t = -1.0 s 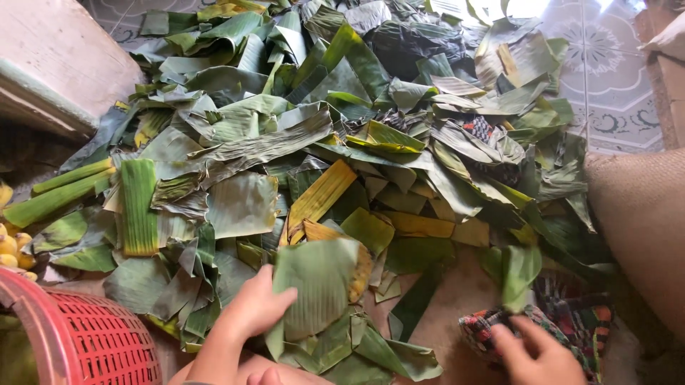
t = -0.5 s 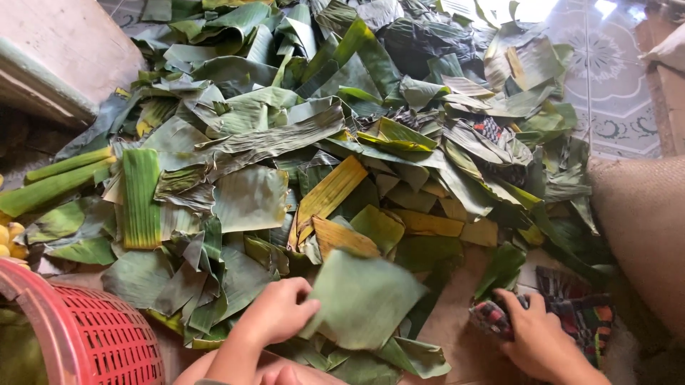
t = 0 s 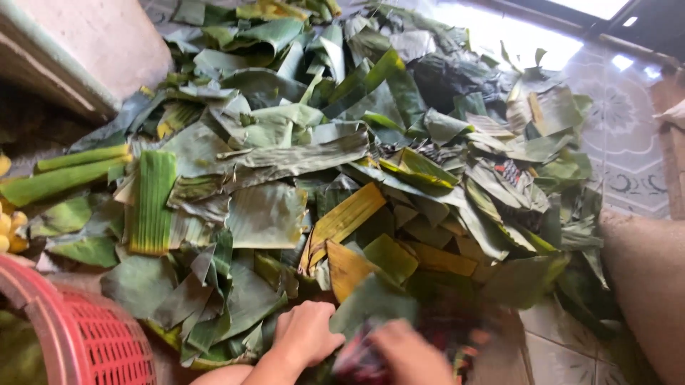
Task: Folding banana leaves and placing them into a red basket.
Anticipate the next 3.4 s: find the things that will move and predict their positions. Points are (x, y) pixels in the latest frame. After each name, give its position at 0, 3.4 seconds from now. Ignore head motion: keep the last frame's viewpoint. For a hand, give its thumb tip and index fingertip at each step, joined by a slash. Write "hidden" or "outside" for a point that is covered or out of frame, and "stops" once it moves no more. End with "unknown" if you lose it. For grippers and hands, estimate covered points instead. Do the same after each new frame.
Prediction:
left hand: (335, 338)/(328, 330) (332, 131)/(326, 115)

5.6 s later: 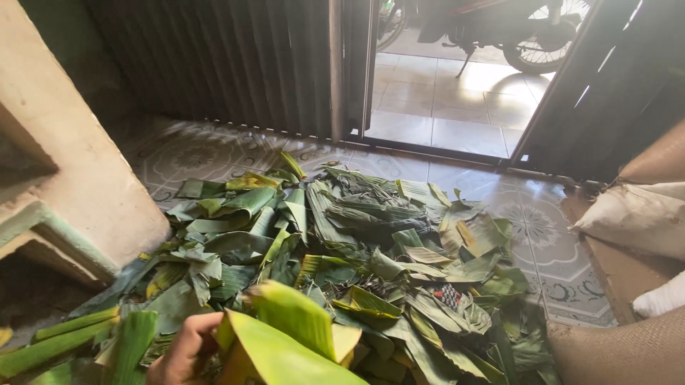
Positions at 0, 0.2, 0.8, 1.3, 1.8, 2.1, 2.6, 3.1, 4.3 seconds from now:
dark red patterned cloth: hidden hidden hidden outside outside outside outside outside (335, 375)
large yellow-green banana leaf: (291, 342) (295, 354) outside outside outside outside outside outside outside
left hand: (257, 355)/(241, 329) (280, 348)/(273, 345) outside outside outside outside outside outside outside

